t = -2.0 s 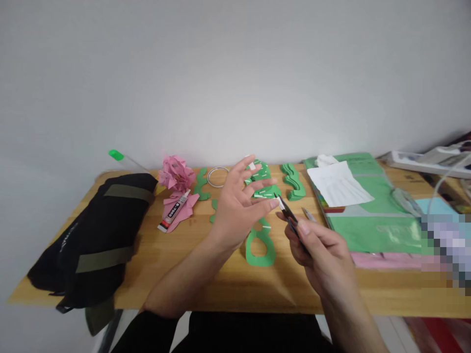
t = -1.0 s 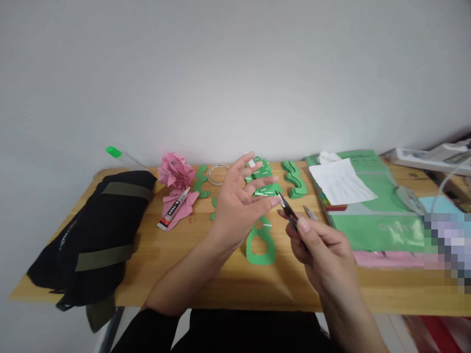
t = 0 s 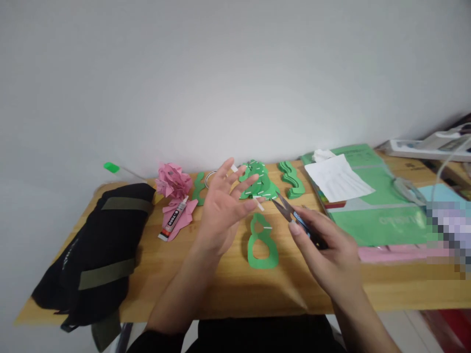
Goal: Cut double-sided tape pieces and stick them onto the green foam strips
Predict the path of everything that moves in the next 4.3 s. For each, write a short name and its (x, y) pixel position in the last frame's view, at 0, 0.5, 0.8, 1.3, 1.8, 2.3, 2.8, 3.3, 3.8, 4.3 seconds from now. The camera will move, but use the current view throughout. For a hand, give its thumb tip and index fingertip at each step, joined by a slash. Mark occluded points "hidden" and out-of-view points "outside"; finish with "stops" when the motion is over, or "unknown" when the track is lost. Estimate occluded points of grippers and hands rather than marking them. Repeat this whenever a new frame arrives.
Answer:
blue-handled thread snips: (296, 218) (295, 214) (293, 212) (294, 214) (302, 220) (303, 222) (306, 222) (313, 210) (302, 221) (318, 214)
narrow white tape piece: hidden hidden hidden hidden hidden (283, 213) (291, 209) (292, 216) (292, 223) (293, 230)
narrow white tape piece: (260, 206) (230, 191) (231, 190) (230, 190) (231, 187) (268, 214) (251, 203) (253, 223) (255, 249) (259, 236)
wide white tape piece: (234, 169) (242, 171) (245, 173) (247, 172) (242, 177) hidden hidden hidden (290, 237) hidden
left hand: (261, 198)/(237, 159) (232, 185)/(242, 162) (233, 186)/(244, 164) (233, 184)/(247, 164) (234, 181)/(244, 171) (264, 209)/(285, 220) (249, 197)/(265, 183) (248, 204)/(267, 192) (255, 241)/(276, 202) (258, 231)/(276, 203)
right hand: (289, 225)/(285, 210) (300, 217)/(293, 209) (305, 218)/(293, 211) (306, 221)/(292, 210) (310, 221)/(304, 218) (314, 222)/(307, 222) (318, 223)/(311, 220) (296, 213)/(289, 215) (292, 223)/(294, 242) (297, 221)/(313, 238)

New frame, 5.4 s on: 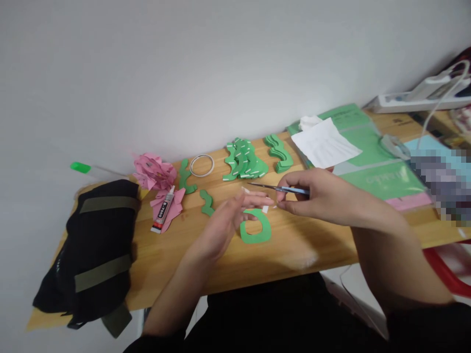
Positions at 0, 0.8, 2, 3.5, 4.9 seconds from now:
blue-handled thread snips: (281, 189) (282, 186) (289, 188) (264, 199) (259, 223)
narrow white tape piece: hidden (275, 198) hidden hidden (279, 219)
wide white tape piece: (265, 209) (263, 211) (252, 193) hidden hidden
left hand: (243, 185)/(274, 206) (242, 186)/(271, 207) (239, 191)/(256, 188) (266, 200)/(241, 172) (243, 203)/(218, 165)
right hand: (283, 201)/(283, 208) (278, 202)/(281, 201) (278, 199)/(279, 197) (256, 203)/(263, 194) (284, 219)/(287, 215)

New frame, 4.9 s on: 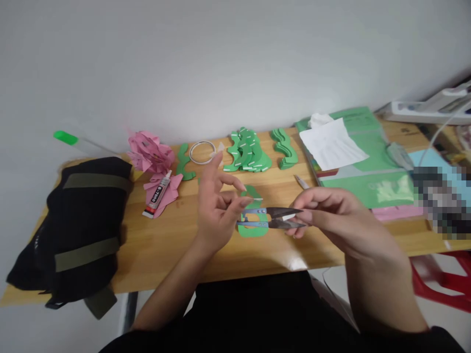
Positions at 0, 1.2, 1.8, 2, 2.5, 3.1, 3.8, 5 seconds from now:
blue-handled thread snips: (265, 218) (292, 210) (287, 203) stops
narrow white tape piece: (288, 217) (364, 220) (357, 235) (349, 252) (325, 255) (278, 239) (264, 222) (264, 220)
narrow white tape piece: hidden hidden (314, 212) (310, 215) (306, 230) hidden hidden (247, 247)
wide white tape piece: hidden hidden (305, 196) (305, 203) (305, 183) hidden hidden (234, 204)
left hand: (251, 195)/(228, 151) (286, 192)/(275, 168) (319, 210)/(308, 189) (315, 214)/(311, 194) (309, 225)/(302, 184) (268, 263)/(263, 222) (257, 259)/(252, 209) (247, 252)/(233, 204)
right hand: (294, 216)/(297, 213) (374, 221)/(363, 224) (360, 233)/(368, 234) (351, 252)/(358, 252) (330, 253)/(336, 258) (281, 239)/(287, 247) (265, 222)/(269, 228) (266, 221)/(268, 229)

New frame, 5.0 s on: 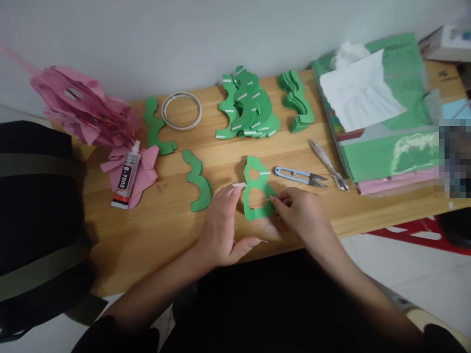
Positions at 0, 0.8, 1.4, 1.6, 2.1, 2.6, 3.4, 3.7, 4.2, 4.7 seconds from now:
wavy green foam strip: (258, 188) (268, 192) stops
narrow white tape piece: (263, 241) (268, 250) (285, 239) (291, 236) hidden hidden hidden hidden hidden hidden
wide white tape piece: (239, 185) (245, 182) (261, 188) (267, 191) (283, 197) (273, 200) (258, 205) (260, 218) (265, 238) (275, 195)
left hand: (259, 243)/(240, 188) (262, 249)/(247, 188) (285, 246)/(280, 190) (285, 234)/(283, 187) (258, 215)/(286, 189) (277, 202)/(272, 171) (280, 225)/(279, 212) (276, 236)/(273, 224) (270, 238)/(280, 251) (264, 227)/(270, 199)
right hand: (273, 198)/(276, 206) (289, 203)/(284, 200) (279, 217)/(273, 200) (292, 210)/(282, 200) (296, 198)/(284, 197) (298, 193)/(295, 169) (295, 225)/(294, 232) (288, 240)/(294, 242) (272, 249)/(280, 249) (300, 185)/(299, 185)

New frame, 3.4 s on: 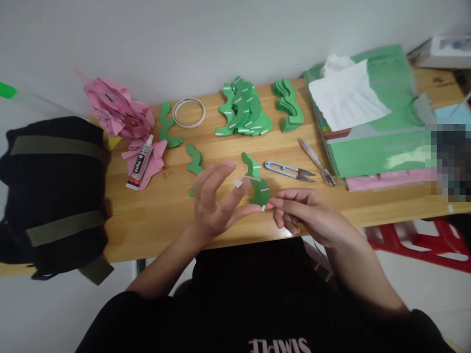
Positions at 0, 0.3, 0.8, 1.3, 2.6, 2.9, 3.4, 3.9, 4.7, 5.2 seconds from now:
blue-handled thread snips: (288, 172) (288, 172) (288, 172) (288, 172) (288, 172) (288, 172) (288, 172) (288, 172) (288, 172) (303, 167)
wide white tape piece: (238, 182) (239, 194) (241, 209) (259, 182) (257, 180) (251, 167) (253, 172) (258, 167) (300, 148) (290, 135)
left hand: (259, 205)/(249, 184) (255, 213)/(247, 196) (248, 214)/(248, 215) (249, 211)/(254, 185) (254, 216)/(253, 185) (254, 203)/(250, 170) (257, 206)/(255, 174) (265, 206)/(257, 171) (276, 170)/(295, 152) (282, 165)/(290, 139)
right hand: (269, 202)/(271, 212) (261, 213)/(270, 219) (247, 220)/(257, 225) (274, 168)/(278, 171) (243, 154)/(248, 163) (246, 156)/(246, 166) (254, 153)/(253, 167) (323, 165)/(317, 167) (303, 205)/(299, 214) (297, 182)/(286, 187)

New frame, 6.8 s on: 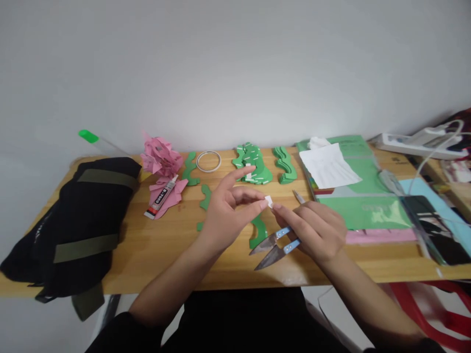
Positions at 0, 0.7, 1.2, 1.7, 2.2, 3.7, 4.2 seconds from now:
blue-handled thread snips: (278, 247) (303, 195) (310, 192) (311, 192) (293, 207) (281, 208) (286, 214)
wide white tape piece: (269, 201) (273, 196) (275, 197) (275, 196) (273, 191) (271, 194) hidden
left hand: (268, 202)/(256, 168) (267, 197)/(255, 166) (271, 197)/(257, 164) (272, 198)/(258, 163) (271, 191)/(254, 156) (272, 194)/(257, 161) (259, 195)/(243, 166)
right hand: (281, 211)/(269, 212) (274, 200)/(275, 207) (279, 198)/(278, 207) (280, 197)/(279, 206) (300, 199)/(276, 216) (286, 208)/(282, 233) (289, 220)/(280, 231)

